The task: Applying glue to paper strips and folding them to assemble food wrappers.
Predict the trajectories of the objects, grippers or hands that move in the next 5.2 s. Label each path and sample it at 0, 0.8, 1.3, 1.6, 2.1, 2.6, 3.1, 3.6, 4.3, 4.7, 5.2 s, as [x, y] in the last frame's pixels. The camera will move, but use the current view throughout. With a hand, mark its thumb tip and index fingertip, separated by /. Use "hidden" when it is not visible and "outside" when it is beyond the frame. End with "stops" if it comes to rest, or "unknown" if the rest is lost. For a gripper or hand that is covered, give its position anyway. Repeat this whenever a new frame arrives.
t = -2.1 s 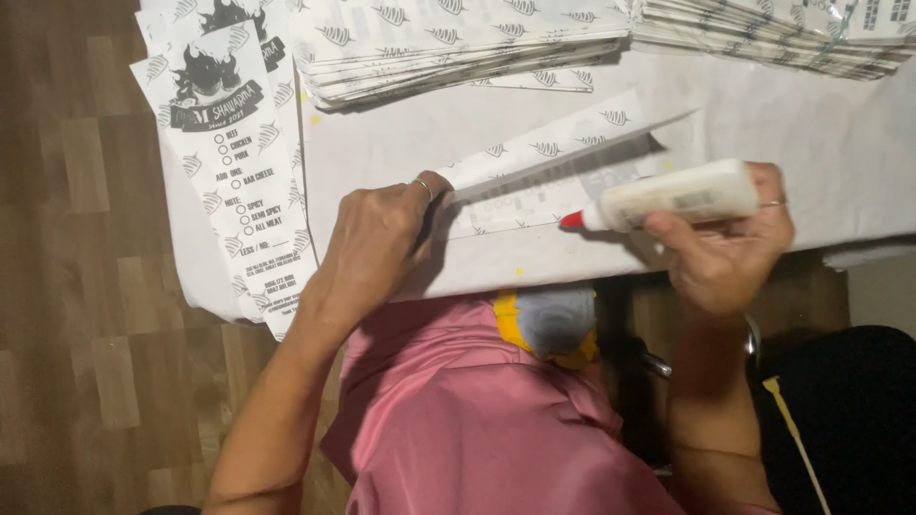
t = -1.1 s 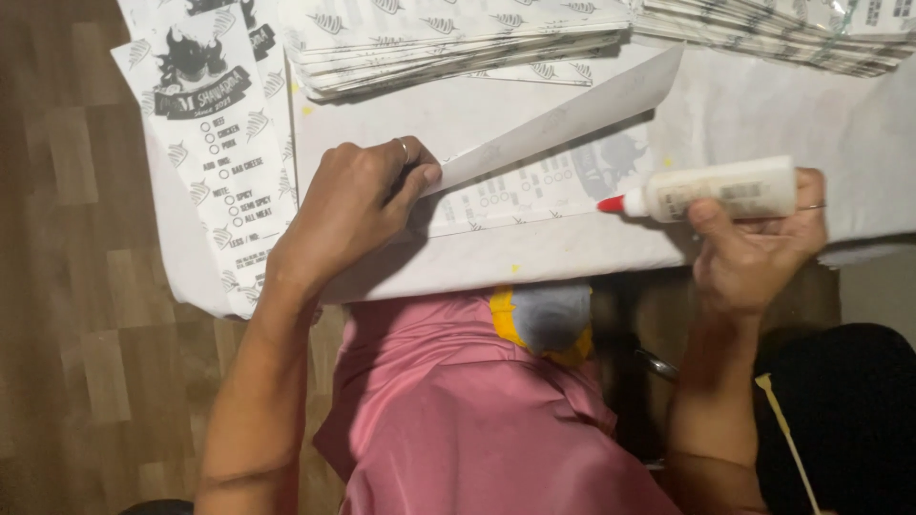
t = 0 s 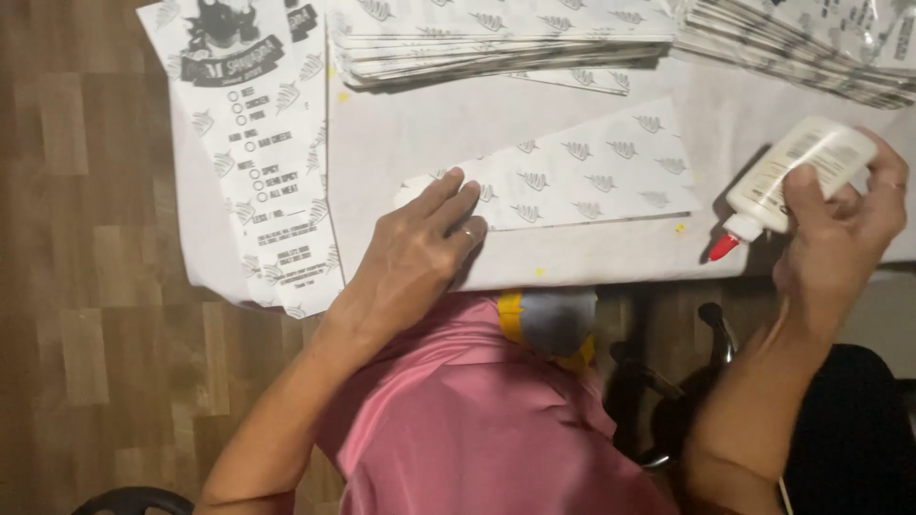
white glue bottle with red tip: [794, 179] [771, 175] [771, 175] [771, 175] [771, 175] [771, 175] [771, 175] [771, 175] [782, 168] [781, 149] [786, 179]
printed paper wrapper: [558, 176] [559, 173] [556, 173] [547, 174] [541, 179] [536, 179] [529, 181] [550, 181] [565, 232] [262, 117] [261, 139]
left hand: [468, 220]/[469, 227] [479, 230]/[483, 220] [493, 246]/[498, 224] [489, 245]/[491, 226] [579, 253]/[502, 150] [440, 242]/[443, 228] [438, 240]/[436, 233] [564, 273]/[521, 161] [508, 258]/[529, 253] [243, 161]/[189, 124] [335, 157]/[317, 147]
right hand: [798, 166]/[851, 141] [646, 210]/[649, 209] [595, 227]/[611, 206] [593, 217]/[612, 122] [596, 216]/[625, 108] [596, 218]/[627, 105] [597, 221]/[623, 107] [600, 224]/[640, 98] [760, 180]/[826, 141] [753, 137]/[805, 94] [591, 58]/[560, 53]

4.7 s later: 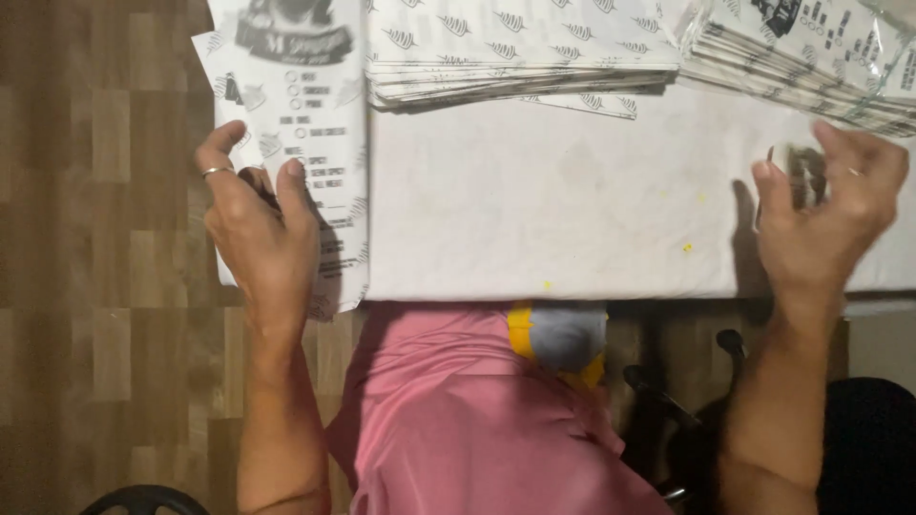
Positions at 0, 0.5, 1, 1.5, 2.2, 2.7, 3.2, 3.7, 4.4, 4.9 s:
white glue bottle with red tip: [790, 175] [792, 203] [802, 187] [857, 203] [765, 221] [801, 212] [597, 208] [520, 198] [792, 189] [792, 189]
printed paper wrapper: [303, 129] [301, 148] stops
printed paper wrapper: [522, 31] [526, 47] [569, 181] [585, 180] [597, 173] [596, 166] [584, 148] [607, 139] [569, 180] [574, 186]
left hand: [283, 167]/[241, 132] [363, 165]/[348, 155] [514, 216]/[514, 191] [510, 215]/[501, 226] [501, 177]/[484, 180] [493, 170]/[483, 175] [486, 153]/[472, 166] [486, 162]/[469, 177] [501, 253]/[521, 222] [489, 256]/[458, 244]
right hand: [767, 163]/[817, 123] [604, 84]/[574, 79] [763, 210]/[841, 169] [845, 209]/[868, 185] [733, 224]/[778, 212] [773, 214]/[835, 199] [575, 218]/[607, 190] [504, 216]/[529, 191] [630, 219]/[634, 182] [666, 267]/[713, 191]

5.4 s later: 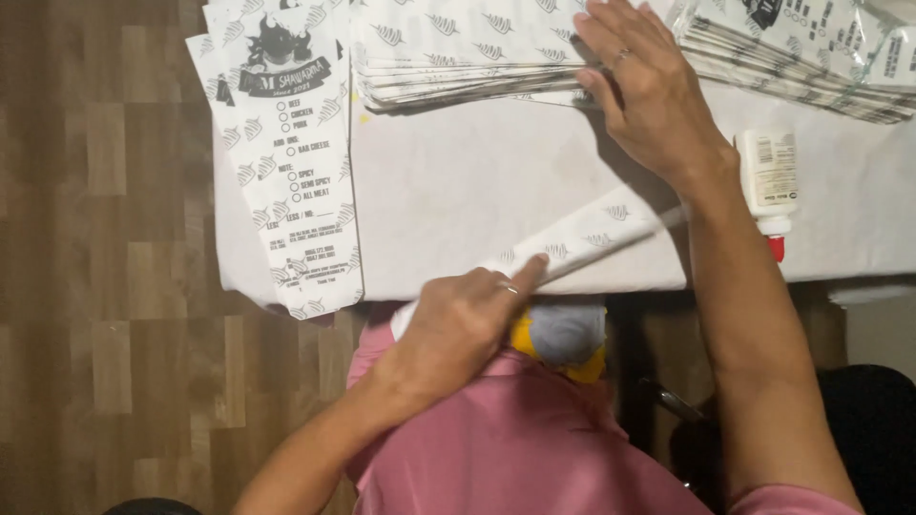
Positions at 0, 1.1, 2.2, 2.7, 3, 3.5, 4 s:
white glue bottle with red tip: [769, 183] [807, 187] [800, 222] [640, 216] [530, 217] [724, 180] [767, 196]
printed paper wrapper: [551, 255] [313, 155] stops
printed paper wrapper: [508, 31] [546, 185] [569, 174] [565, 165] [558, 142] [546, 186] [537, 187]
left hand: [504, 296]/[535, 261] [499, 225]/[493, 212] [479, 180]/[474, 189] [469, 169]/[461, 189] [469, 154]/[437, 182] [482, 258]/[499, 218] [483, 259]/[500, 230]
right hand: [584, 73]/[578, 21] [779, 195]/[821, 174] [778, 224]/[846, 214] [622, 230]/[659, 208] [517, 232]/[559, 210] [723, 179]/[768, 173] [557, 247]/[588, 188]

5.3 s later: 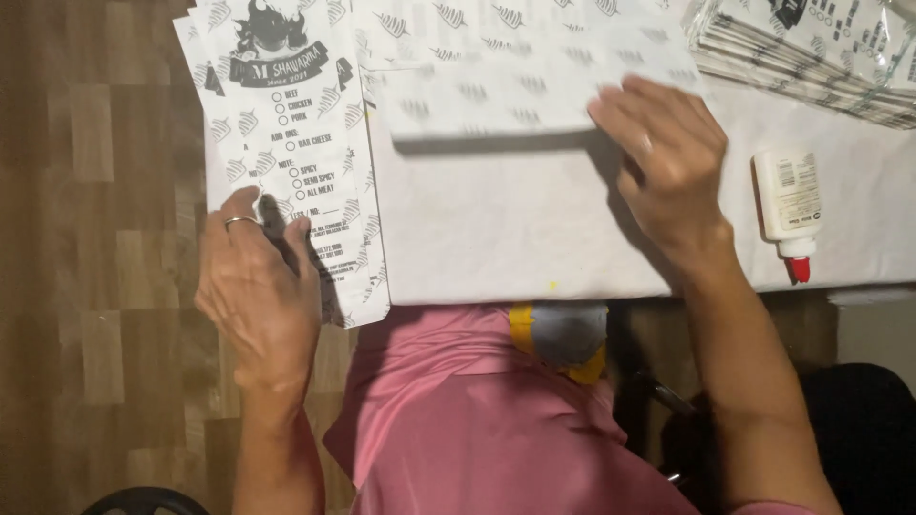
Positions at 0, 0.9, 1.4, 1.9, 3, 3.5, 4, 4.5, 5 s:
white glue bottle with red tip: [790, 205] [850, 199] [689, 217] [809, 219] [641, 200] [807, 197] [810, 209] stops
printed paper wrapper: [537, 86] [569, 178] [589, 176] [590, 178] [558, 181] [578, 187] [576, 192] [359, 151] [308, 162]
printed paper wrapper: hidden [520, 39] [520, 39] [520, 39] [520, 39] [520, 39] [520, 39] [528, 27] [564, 185]
left hand: [296, 217]/[253, 200] [495, 216]/[499, 217] [506, 197]/[486, 204] [496, 188]/[482, 194] [499, 217]/[496, 216] [512, 267]/[523, 233] [549, 302]/[528, 240] [320, 238]/[320, 239] [467, 228]/[454, 199]
right hand: [635, 121]/[594, 106] [834, 210]/[869, 208] [661, 231]/[702, 204] [779, 225]/[860, 218] [633, 220]/[644, 223] [775, 195]/[826, 163] [698, 260]/[730, 211] [610, 64]/[616, 7] [655, 213]/[626, 198]

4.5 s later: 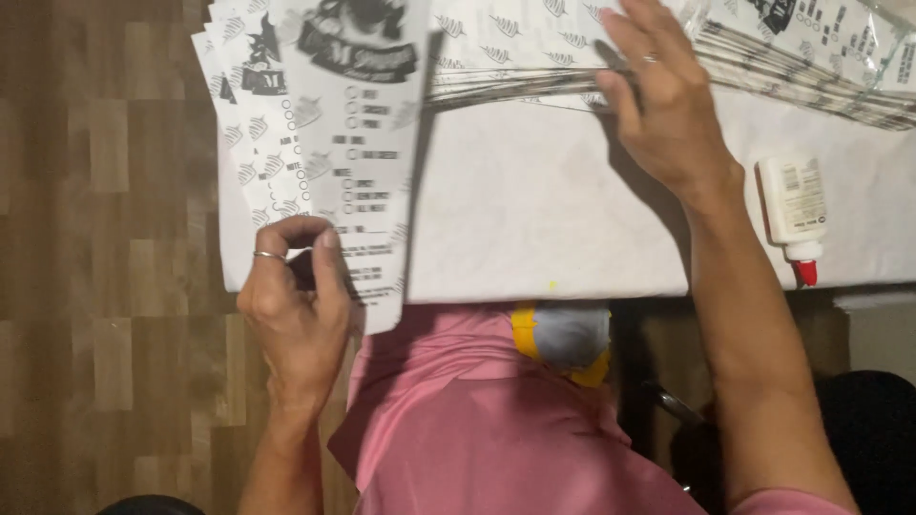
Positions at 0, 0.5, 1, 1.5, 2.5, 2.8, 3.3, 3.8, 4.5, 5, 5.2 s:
white glue bottle with red tip: [793, 210] [793, 210] [803, 202] [709, 221] [770, 231] [641, 226] [534, 216] [789, 214] [827, 216] stops
printed paper wrapper: [358, 150] [311, 159] stops
printed paper wrapper: [522, 36] [559, 186] [584, 184] [604, 165] [606, 161] [603, 144] [605, 134] [590, 182] [599, 173] [596, 197] [607, 240]
left hand: [321, 234]/[321, 235] [462, 225]/[449, 197] [514, 219]/[514, 214] [504, 189]/[497, 188] [503, 174]/[493, 188] [489, 161]/[480, 179] [483, 167]/[490, 179] [543, 277]/[551, 202] [550, 232]/[543, 198] [566, 260]/[547, 217] [556, 298]/[548, 254]
right hand: [601, 68]/[604, 14] [647, 212]/[618, 197] [771, 222]/[808, 201] [667, 235]/[701, 209] [739, 241]/[782, 234] [614, 237]/[650, 217] [519, 225]/[549, 202] [807, 209]/[841, 185] [683, 233]/[727, 186] [637, 245]/[658, 199] [626, 286]/[651, 234]

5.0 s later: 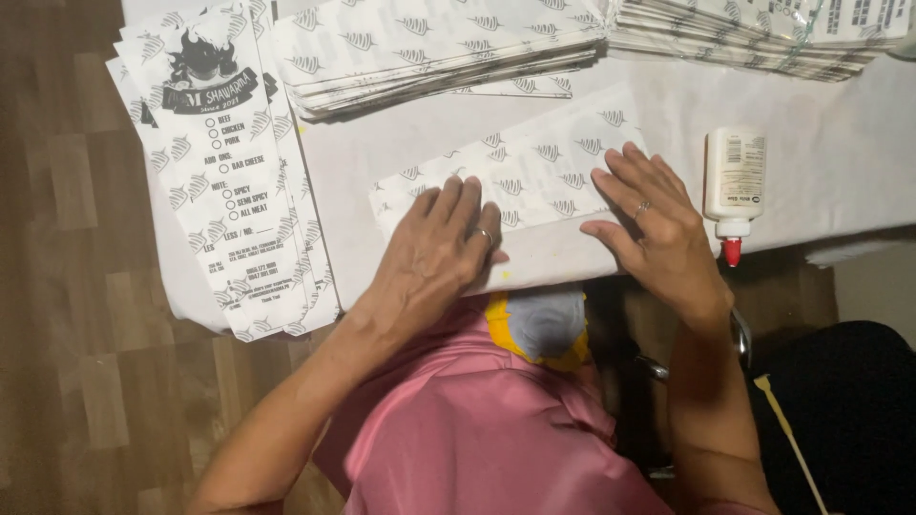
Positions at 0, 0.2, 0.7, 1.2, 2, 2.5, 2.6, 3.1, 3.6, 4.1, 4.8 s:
white glue bottle with red tip: [734, 183] [734, 183] [734, 183] [734, 183] [727, 190] [727, 185] [683, 188] [758, 175] [720, 174] [502, 198] [744, 169]
printed paper wrapper: [522, 179] [534, 220] [538, 304] [352, 200] [215, 201] stops
printed paper wrapper: [530, 126] [530, 126] [530, 126] [530, 126] [522, 163] [524, 162] [530, 162] [537, 152] [535, 152] [542, 125] [537, 157]
left hand: [512, 247]/[486, 205] [504, 285]/[491, 242] [491, 303]/[456, 316] [245, 270]/[259, 294] [459, 221]/[457, 191] [466, 198]/[448, 219] [466, 195]/[447, 211] [449, 174]/[438, 184] [448, 164]/[436, 179] [452, 140]/[423, 171] [515, 253]/[500, 186]
right hand: [585, 224]/[598, 176] [578, 267]/[593, 212] [595, 282]/[609, 285] [634, 176]/[630, 180] [732, 193]/[741, 183] [724, 205]/[757, 175] [673, 203]/[706, 183] [741, 176]/[804, 158] [709, 180]/[758, 158] [509, 209]/[543, 189] [760, 161]/[789, 143]

